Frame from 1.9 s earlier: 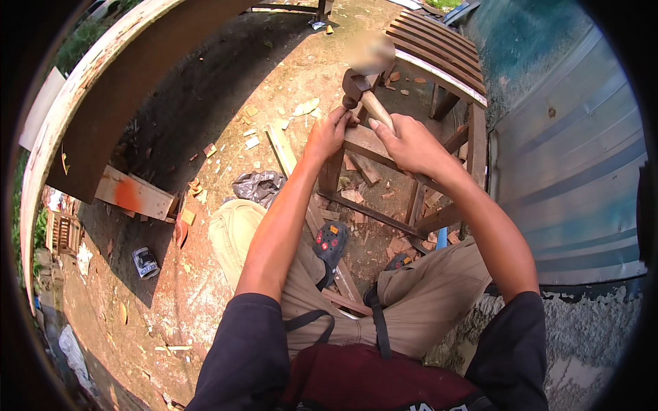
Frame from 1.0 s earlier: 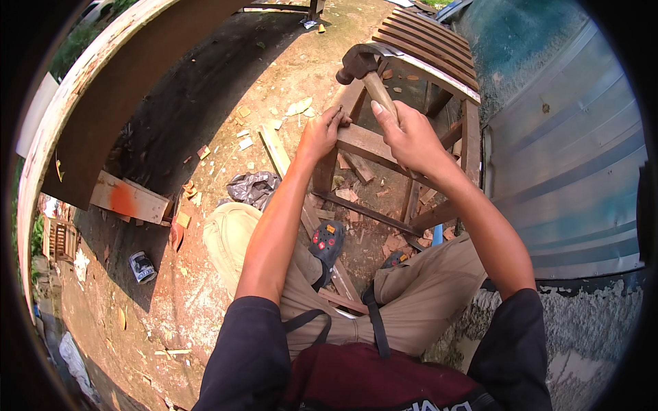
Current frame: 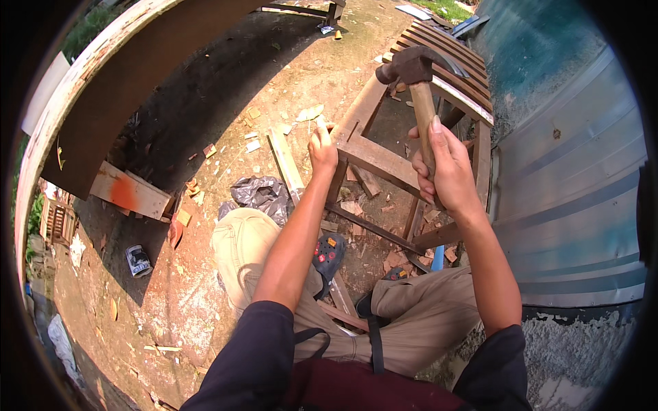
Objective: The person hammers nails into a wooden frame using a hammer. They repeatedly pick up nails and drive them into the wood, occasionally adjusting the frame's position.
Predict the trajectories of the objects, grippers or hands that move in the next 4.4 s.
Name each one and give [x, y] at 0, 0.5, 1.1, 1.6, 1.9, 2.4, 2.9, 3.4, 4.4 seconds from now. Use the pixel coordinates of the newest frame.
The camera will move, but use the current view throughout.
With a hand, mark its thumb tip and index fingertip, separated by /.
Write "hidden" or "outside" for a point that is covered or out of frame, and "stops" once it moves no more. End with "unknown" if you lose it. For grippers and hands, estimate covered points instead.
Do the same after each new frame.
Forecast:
claw hammer with wooden handle: [422, 99] [439, 74] [438, 81] [443, 79] [441, 53] [437, 72] [461, 74] [450, 51] [421, 108]
left hand: [322, 123]/[329, 125] [320, 130]/[324, 130] [327, 136]/[330, 130] [323, 128]/[334, 130] stops
right hand: [435, 121]/[412, 140] [447, 94]/[427, 128] [443, 101]/[417, 132] [444, 102]/[424, 132] [449, 69]/[434, 109] [444, 96]/[432, 130] [466, 96]/[439, 118] [458, 78]/[434, 104] [429, 134]/[416, 162]

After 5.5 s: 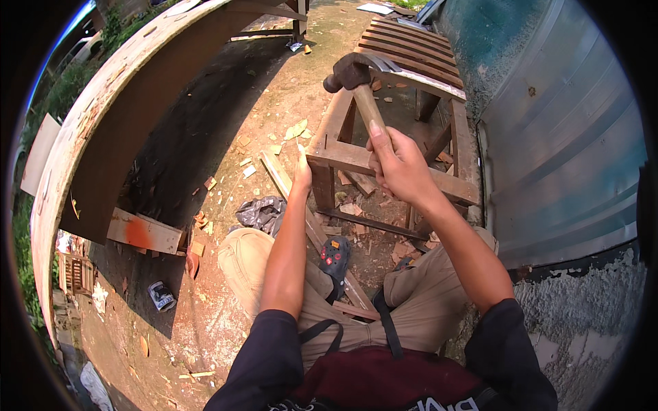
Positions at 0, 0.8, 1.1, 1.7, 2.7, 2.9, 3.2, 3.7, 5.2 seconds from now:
claw hammer with wooden handle: [366, 103] [379, 59] [357, 72] [392, 49] [404, 34] [364, 131] [379, 38] [364, 55] [365, 109]
right hand: [372, 127]/[371, 151] [382, 66]/[379, 92] [375, 78]/[383, 112] [405, 52]/[399, 79] [414, 43]/[402, 74] [374, 142]/[385, 166] [393, 55]/[390, 91] [380, 69]/[379, 104] [373, 127]/[371, 152]

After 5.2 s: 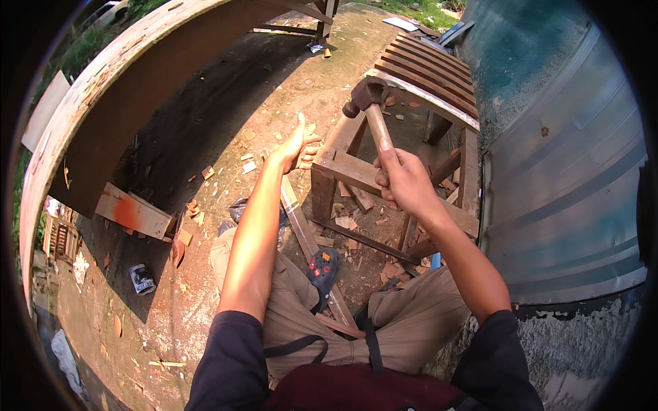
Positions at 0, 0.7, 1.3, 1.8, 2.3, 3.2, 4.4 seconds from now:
claw hammer with wooden handle: [377, 123] [425, 68] [343, 203] [318, 69] [323, 78] [314, 144] [307, 89]
left hand: [300, 114]/[322, 139] [295, 130]/[320, 149] [351, 203]/[350, 201] [349, 69]/[336, 80] [344, 96]/[326, 101] [327, 153]/[315, 153] [324, 112]/[315, 111]
right hand: [382, 144]/[376, 169] [412, 114]/[395, 137] [341, 242]/[346, 228] [315, 294]/[323, 291] stops

